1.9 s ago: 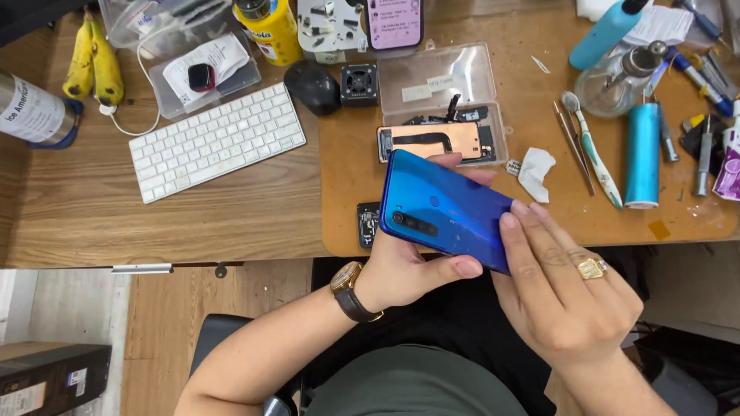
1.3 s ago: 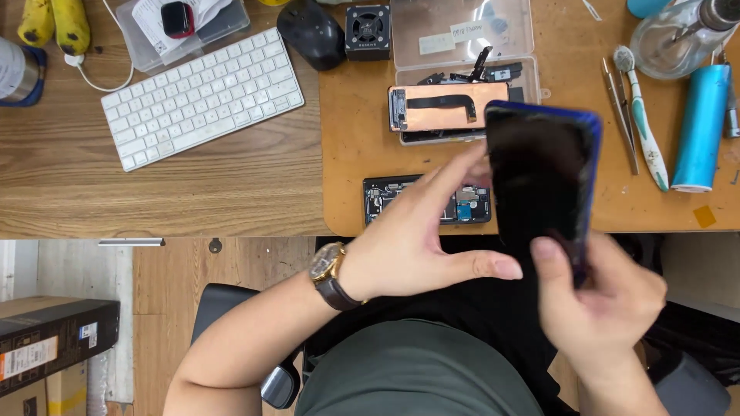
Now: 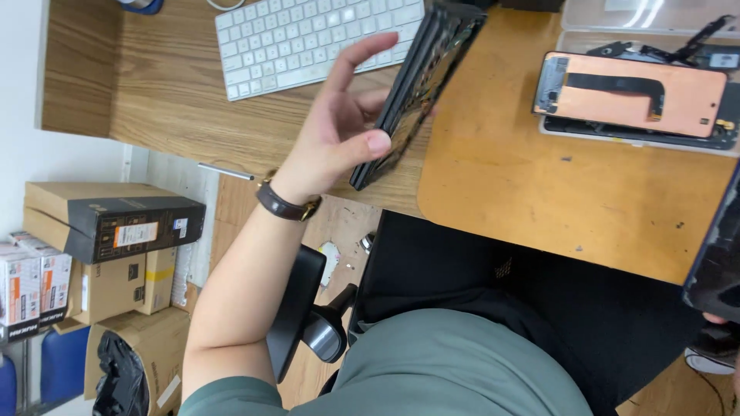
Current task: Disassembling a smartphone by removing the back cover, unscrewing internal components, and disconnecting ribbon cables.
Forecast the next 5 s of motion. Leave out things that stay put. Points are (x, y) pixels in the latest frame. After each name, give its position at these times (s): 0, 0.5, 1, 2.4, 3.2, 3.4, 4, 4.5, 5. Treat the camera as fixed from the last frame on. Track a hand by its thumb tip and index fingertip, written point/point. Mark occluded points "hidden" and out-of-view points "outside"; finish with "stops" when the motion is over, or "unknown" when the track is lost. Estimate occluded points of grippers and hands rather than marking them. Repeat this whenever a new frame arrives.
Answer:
blue smartphone: hidden hidden (664, 235) (576, 202) (616, 170) (596, 180) (582, 212) (526, 232) (523, 234)
phone back cover: hidden hidden hidden (578, 202) (597, 186) (603, 181) (582, 212) (526, 232) (523, 234)
black phone frame with exposed circuit board: (414, 95) (313, 132) (320, 124) (312, 130) stops
clear plastic pry sheet: hidden hidden hidden hidden outside outside (641, 230) (554, 256) (547, 252)
left hand: (387, 141)/(393, 46) (304, 165)/(295, 92) (318, 153)/(313, 89) (540, 167)/(628, 193) (614, 219)/(622, 155) (616, 229)/(604, 171) (579, 261)/(610, 179) (535, 292)/(555, 210) (537, 284)/(557, 201)

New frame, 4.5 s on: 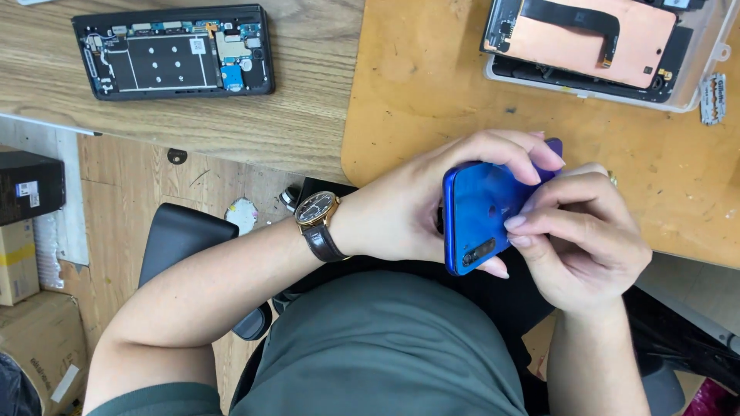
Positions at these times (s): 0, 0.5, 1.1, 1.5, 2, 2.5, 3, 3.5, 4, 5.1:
blue smartphone: (491, 208) (488, 211) (493, 180) (481, 162) (473, 164) (470, 160) (468, 174) (435, 152) (461, 162) (507, 176)
phone back cover: (491, 208) (488, 211) (495, 180) (481, 162) (476, 164) (470, 160) (473, 168) (439, 150) (465, 160) (507, 176)
clear plastic pry sheet: (512, 229) (508, 227) (500, 214) (447, 184) (435, 220) (437, 203) (493, 229) (501, 232) (513, 231) (519, 257)
left hand: (499, 282)/(533, 181) (502, 272)/(536, 169) (500, 259)/(539, 100) (428, 127)/(512, 136) (440, 157)/(492, 173) (427, 121)/(510, 129) (483, 201)/(494, 83) (466, 202)/(448, 118) (491, 210)/(450, 120) (519, 221)/(480, 125)
right hand: (514, 228)/(514, 224) (516, 227)/(521, 223) (553, 210)/(562, 193) (490, 197)/(514, 173) (459, 221)/(458, 219) (459, 198)/(473, 181) (501, 225)/(524, 235) (484, 253)/(507, 183) (527, 239)/(532, 232) (519, 283)/(525, 261)

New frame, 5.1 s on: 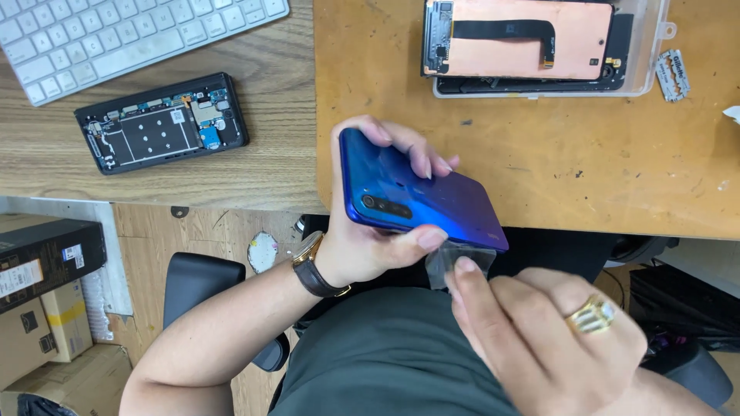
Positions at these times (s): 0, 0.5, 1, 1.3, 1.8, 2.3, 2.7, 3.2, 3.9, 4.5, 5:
blue smartphone: (419, 194) (417, 184) (420, 198) (419, 193) (420, 181) (429, 184) (424, 190) (438, 219) (506, 172) (500, 168) (496, 146)
phone back cover: (419, 194) (422, 185) (430, 200) (428, 195) (425, 183) (431, 186) (489, 165) (539, 247) (503, 250) (504, 243) (492, 222)
clear plastic pry sheet: (457, 263) (473, 256) (467, 279) (472, 258) hidden hidden hidden hidden hidden hidden hidden
left hand: (435, 233)/(389, 152) (447, 239)/(415, 136) (472, 276)/(443, 124) (464, 276)/(439, 113) (493, 249)/(401, 82) (481, 270)/(405, 79) (453, 257)/(415, 112) (402, 213)/(447, 206) (565, 179)/(596, 134) (524, 254)/(557, 216) (498, 229)/(538, 183)
right hand: (458, 289)/(464, 267) (500, 261)/(504, 248) (502, 287)/(491, 275) (470, 296)/(481, 260) (471, 283)/(469, 253) (502, 249)/(499, 216) (583, 224)/(578, 200) (555, 325)/(547, 290) (514, 310)/(508, 278) (507, 313)/(558, 234) outside

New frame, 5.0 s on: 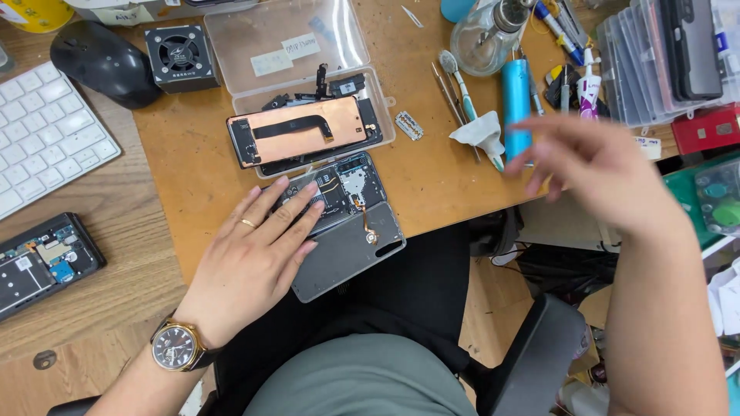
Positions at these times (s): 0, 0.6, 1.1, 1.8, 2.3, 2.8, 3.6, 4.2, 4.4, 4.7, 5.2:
silver precision screwdriver: (535, 92) (583, 65) (564, 104) (564, 104) (564, 104) hidden hidden hidden hidden hidden hidden
gray Phillips screwdriver: (564, 90) (564, 90) (606, 84) (609, 112) (653, 127) (442, 167) (353, 187) (338, 214) (326, 216) (322, 209) (334, 198)
left hand: (312, 245)/(322, 204) (309, 229)/(324, 186) (329, 230)/(341, 189) (331, 224)/(339, 190) (345, 228)/(352, 197) (299, 227)/(320, 205) (280, 220)/(300, 204) (276, 224)/(291, 211) (272, 221)/(288, 210) (271, 217)/(287, 207) (277, 212)/(284, 200)
right hand: (534, 148)/(511, 129) (580, 70)/(587, 65) (590, 107)/(583, 108) (633, 120)/(618, 126) (641, 124)/(650, 116) (471, 174)/(464, 161) (357, 192)/(354, 186) (367, 180)/(341, 193) (347, 198)/(342, 201) (344, 183)/(346, 195) (351, 193)/(334, 189)

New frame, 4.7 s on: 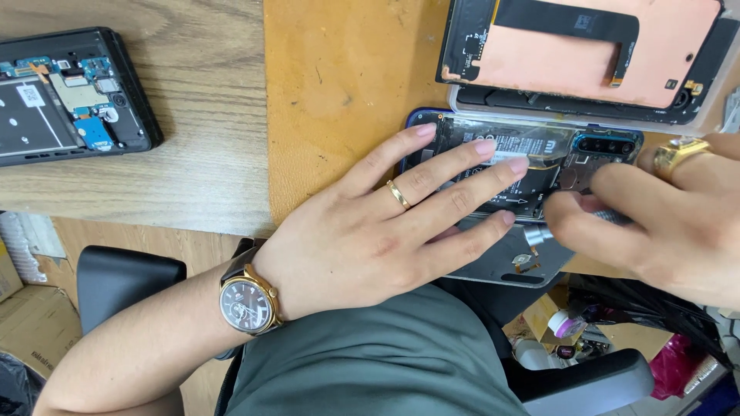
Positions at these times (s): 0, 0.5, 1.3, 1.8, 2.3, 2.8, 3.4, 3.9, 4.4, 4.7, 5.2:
phone back cover: (497, 254) (497, 254) (497, 254) (553, 267) (570, 246) (539, 276) (513, 254) stops
gray Phillips screwdriver: (549, 231) (603, 260) (662, 258) outside outside (722, 283) (660, 279) (662, 276) (627, 287) (599, 279) (597, 263)
left hand: (473, 224)/(506, 213) (498, 231)/(515, 206) (496, 255)/(529, 216) (548, 257)/(559, 243) (553, 247)/(583, 238) (567, 288)/(567, 277) (509, 263)/(515, 248) (512, 328)/(508, 245) (518, 335)/(508, 238) (489, 336)/(493, 241) (469, 270)/(495, 222)
right hand: (590, 181)/(576, 200) (600, 214)/(575, 191) (612, 222)/(624, 201) (686, 227)/(675, 220) (712, 247)/(692, 231) (714, 276)/(665, 260) (661, 302)/(660, 275) (656, 288)/(659, 267) (554, 260)/(591, 208) (567, 239)/(564, 214) (559, 223)/(573, 204)

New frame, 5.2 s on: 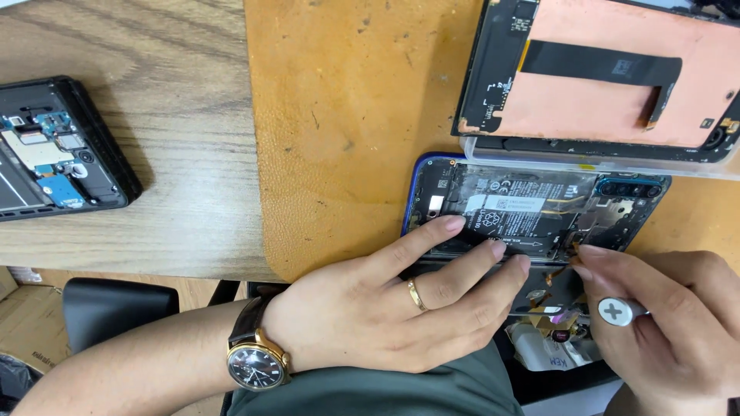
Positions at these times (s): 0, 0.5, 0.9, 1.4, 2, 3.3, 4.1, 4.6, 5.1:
phone back cover: (532, 289) (532, 289) (532, 289) (532, 289) (532, 289) (519, 292) (511, 279) (516, 286) (517, 290)
gray Phillips screwdriver: (622, 311) (627, 304) (604, 310) (618, 290) (601, 257) hidden (601, 316) hidden hidden
left hand: (494, 337)/(519, 278) (497, 338)/(521, 280) (473, 328)/(496, 281) (460, 325)/(492, 274) (446, 315)/(486, 263) (522, 322)/(547, 286) (517, 293)/(533, 264) (512, 295)/(535, 271) (502, 328)/(538, 298)
right hand: (581, 264)/(597, 245) (585, 269)/(601, 239) (574, 263)/(594, 250) (575, 243)/(581, 228) (582, 240)/(595, 241) (685, 295)/(666, 301) (606, 286)/(585, 247) unknown

